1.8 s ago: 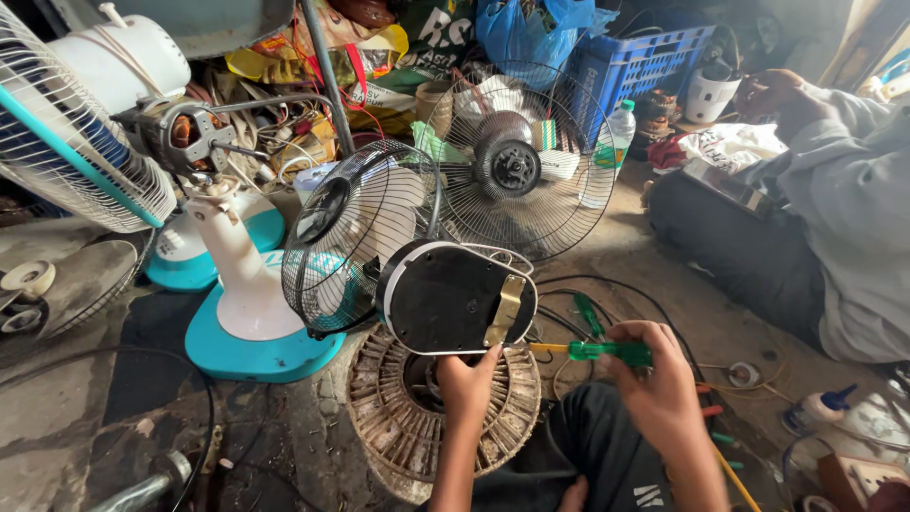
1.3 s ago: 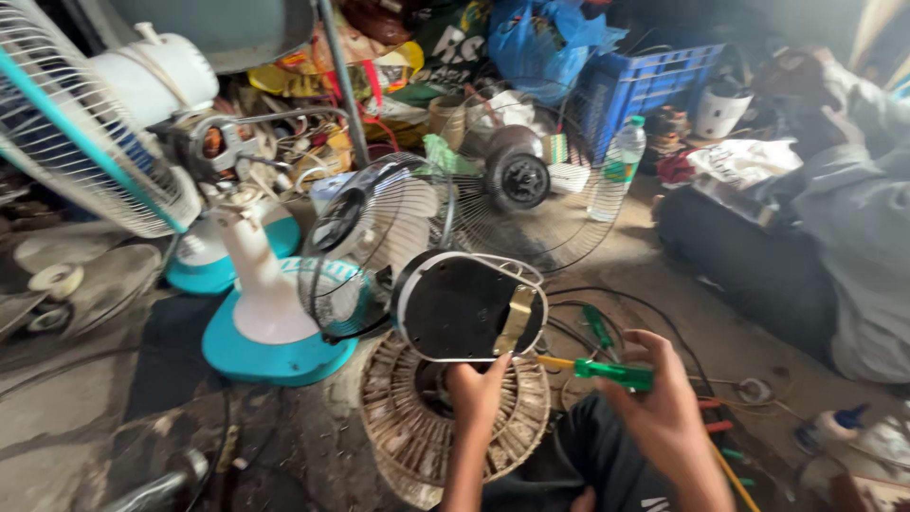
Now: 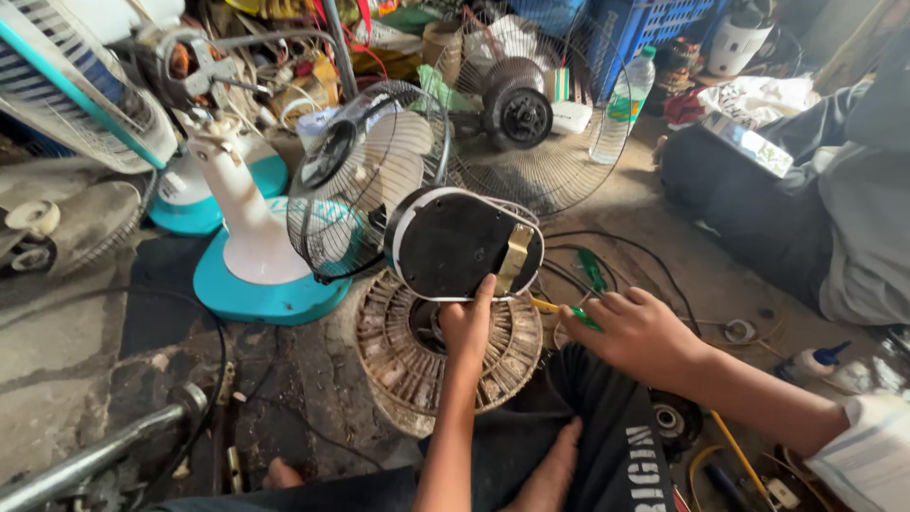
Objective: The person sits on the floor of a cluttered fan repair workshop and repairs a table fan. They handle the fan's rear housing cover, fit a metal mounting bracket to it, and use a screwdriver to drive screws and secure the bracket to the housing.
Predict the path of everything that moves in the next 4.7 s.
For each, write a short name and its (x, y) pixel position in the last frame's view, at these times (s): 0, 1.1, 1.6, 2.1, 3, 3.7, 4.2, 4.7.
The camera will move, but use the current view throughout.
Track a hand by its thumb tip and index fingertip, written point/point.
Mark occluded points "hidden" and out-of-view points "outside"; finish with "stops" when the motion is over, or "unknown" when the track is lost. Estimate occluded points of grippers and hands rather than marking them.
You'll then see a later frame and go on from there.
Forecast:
green-handled screwdriver with yellow shaft: (574, 314) (592, 274) (587, 286) (580, 266) (591, 269) (586, 265) (581, 265) (575, 272)
left hand: (491, 268)/(478, 261) (495, 274)/(474, 267) (494, 280)/(485, 280) (496, 278)/(481, 272) (504, 286)/(513, 312) (552, 213)/(553, 214) (492, 191)/(491, 168) (515, 242)/(481, 212)
right hand: (584, 345)/(565, 309) (595, 294)/(603, 262) (591, 306)/(597, 272) (593, 284)/(592, 257) (599, 256)/(609, 262) (618, 302)/(618, 270) (594, 278)/(605, 263) (586, 277)/(593, 252)

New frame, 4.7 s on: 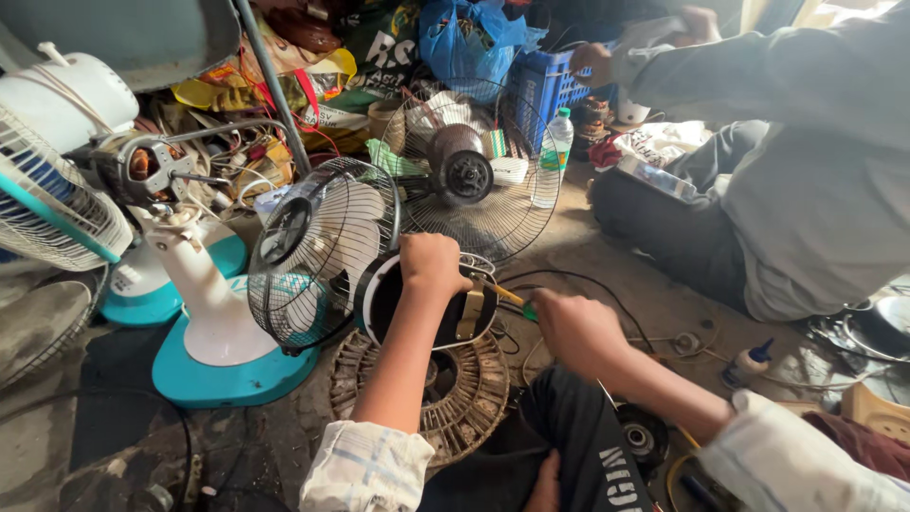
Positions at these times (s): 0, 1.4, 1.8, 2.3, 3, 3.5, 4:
green-handled screwdriver with yellow shaft: (530, 309) (530, 295) (525, 313) outside outside outside (568, 476)
left hand: (472, 289)/(438, 266) (475, 279)/(440, 259) (470, 285)/(438, 262) (413, 265)/(394, 243) (246, 449)/(239, 441) (309, 444)/(301, 430) (304, 450)/(300, 438)
right hand: (540, 312)/(543, 289) (541, 311)/(548, 293) (534, 303)/(513, 320) (606, 499)/(594, 476) outside outside/(532, 497) (575, 478)/(572, 458)

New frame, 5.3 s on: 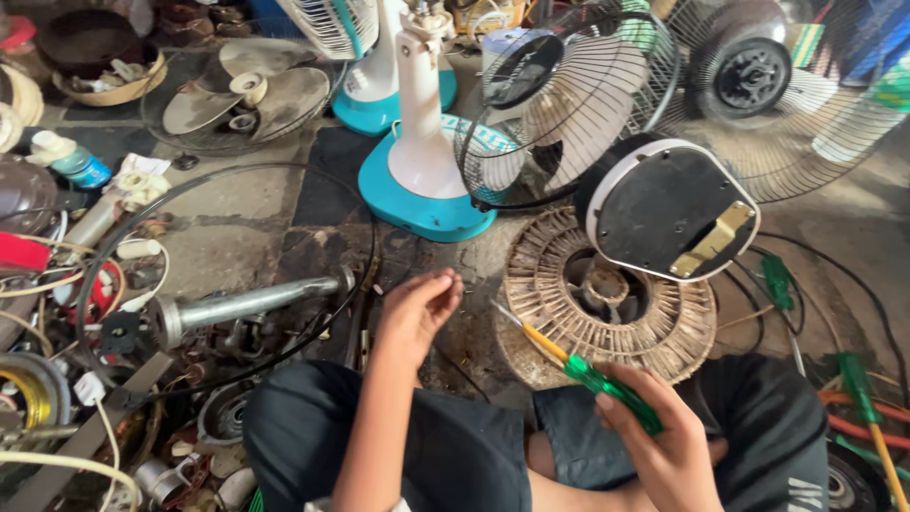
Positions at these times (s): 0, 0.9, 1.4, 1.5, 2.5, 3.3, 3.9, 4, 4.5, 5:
green-handled screwdriver with yellow shaft: (580, 370) (573, 353) (696, 368) (698, 365) (676, 336) (719, 312) (728, 306) (729, 298) (718, 310) (703, 316)
small metal screw: (458, 279) (478, 275) (594, 256) (601, 252) (594, 243) (611, 234) (612, 235) (611, 235) (610, 232) hidden
left hand: (445, 277)/(450, 269) (466, 278)/(472, 267) (585, 266)/(594, 261) (595, 263)/(604, 258) (582, 254)/(592, 259) (621, 237)/(593, 186) (624, 236)/(601, 192) (623, 235)/(599, 193) (618, 236)/(596, 191) (616, 221)/(598, 193)
right hand: (602, 406)/(603, 371) (596, 386)/(593, 350) (714, 418)/(731, 376) (715, 415)/(732, 374) (696, 390)/(689, 348) (750, 352)/(805, 330) (767, 337)/(847, 329) (797, 315)/(869, 313) (754, 364)/(790, 339) (712, 351)/(729, 300)

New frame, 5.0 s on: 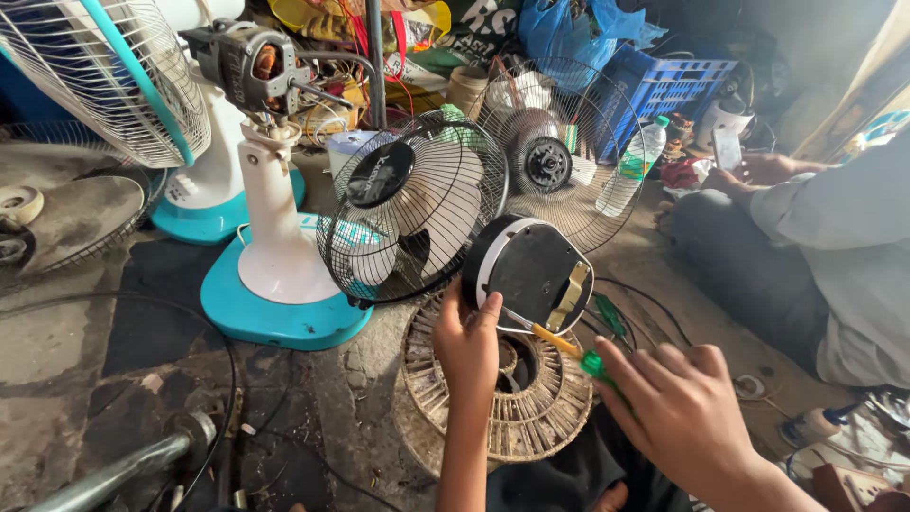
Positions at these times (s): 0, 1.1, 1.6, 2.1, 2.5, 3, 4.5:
green-handled screwdriver with yellow shaft: (590, 363) (612, 363) (588, 394) (602, 368) (596, 384) (613, 372) (643, 376)
black caged fan with brass mounting bracket: (461, 233) (456, 231) (462, 235) (460, 229) (458, 227) (455, 228) (443, 230)
left hand: (496, 294)/(473, 272) (499, 300)/(482, 287) (485, 311)/(469, 284) (486, 313)/(468, 285) (487, 311)/(466, 282) (500, 325)/(470, 286) (509, 320)/(478, 281)
right hand: (605, 391)/(605, 345) (633, 373)/(638, 367) (595, 386)/(590, 390) (606, 377)/(602, 362) (607, 385)/(605, 375) (629, 391)/(623, 373) (656, 360)/(642, 394)

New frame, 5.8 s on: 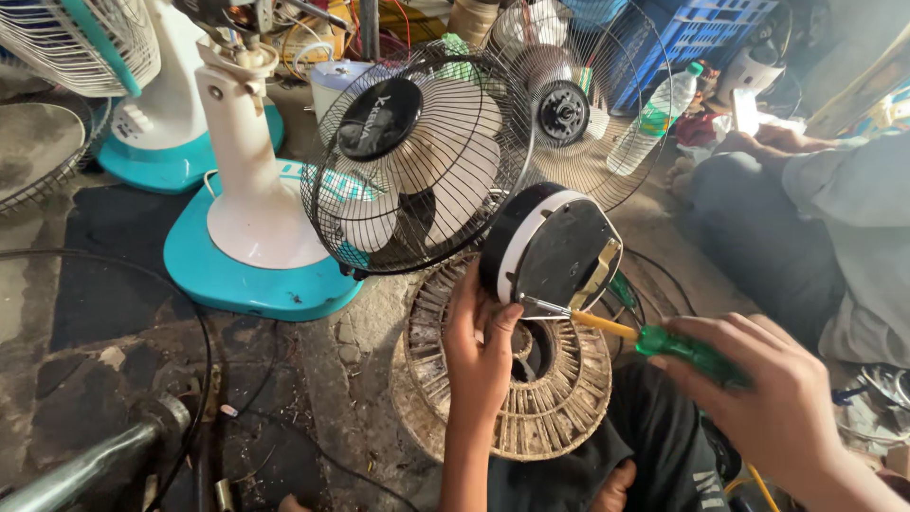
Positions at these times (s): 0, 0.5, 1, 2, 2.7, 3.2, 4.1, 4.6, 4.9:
green-handled screwdriver with yellow shaft: (650, 340) (619, 379) (634, 354) (650, 334) (605, 361) (593, 356) (610, 357) (566, 361) (628, 378)
black caged fan with brass mounting bracket: (472, 191) (468, 196) (475, 192) (475, 196) (494, 198) (504, 196) (485, 222) (480, 221) (485, 200)
left hand: (515, 303)/(484, 256) (506, 299)/(479, 257) (513, 300)/(479, 258) (520, 291)/(486, 253) (509, 315)/(518, 285) (501, 306)/(510, 286) (411, 296)/(409, 286) (400, 283)/(401, 271) (443, 304)/(454, 289)
right hand: (671, 356)/(680, 319) (653, 358)/(624, 388) (636, 368)/(644, 346) (673, 337)/(646, 310) (637, 365)/(609, 359) (665, 335)/(634, 348) (641, 365)/(635, 357) (603, 378)/(602, 345) (640, 407)/(709, 344)

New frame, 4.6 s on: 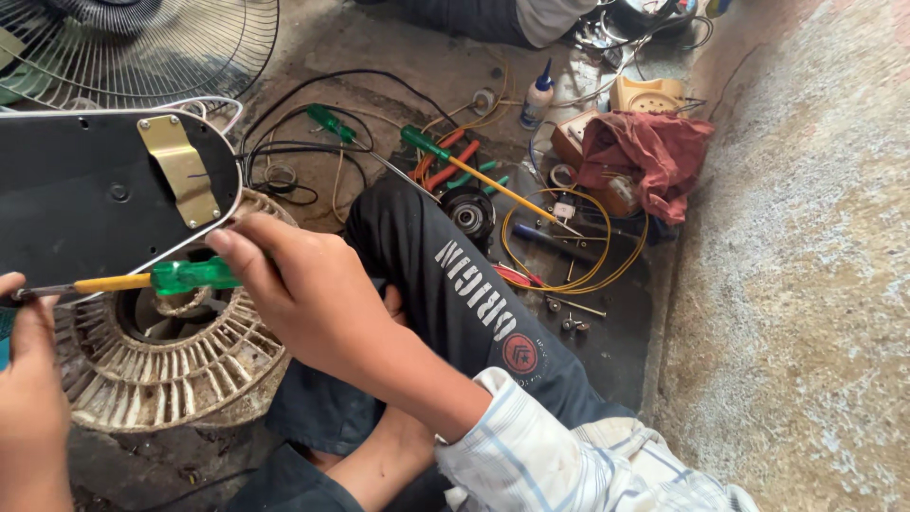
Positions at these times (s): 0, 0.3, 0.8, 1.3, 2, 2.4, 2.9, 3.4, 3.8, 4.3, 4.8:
green-handled screwdriver with yellow shaft: (171, 277) (176, 264) (203, 252) (211, 233) (336, 256) (242, 251) (236, 243) (166, 241) (190, 242) (138, 251) (172, 242)
black caged fan with brass mounting bracket: (64, 178) outside outside outside outside outside outside outside outside outside outside
left hand: (37, 315)/(31, 302) (63, 311)/(30, 296) (88, 278)/(40, 257) (89, 264)/(51, 264) (86, 267)/(60, 271) (84, 271)/(43, 270) (88, 276)/(47, 267) (99, 265)/(42, 251) (88, 267)/(40, 252) (91, 265)/(53, 258) (90, 269)/(52, 247)
right hand: (225, 260)/(214, 226) (240, 269)/(221, 165) (280, 266)/(236, 176) (296, 243)/(232, 207) (387, 262)/(370, 236) (297, 257)/(281, 229) (297, 247)/(281, 220) (227, 245)/(201, 170) (272, 241)/(232, 184) (232, 255)/(144, 165) (249, 244)/(191, 199)

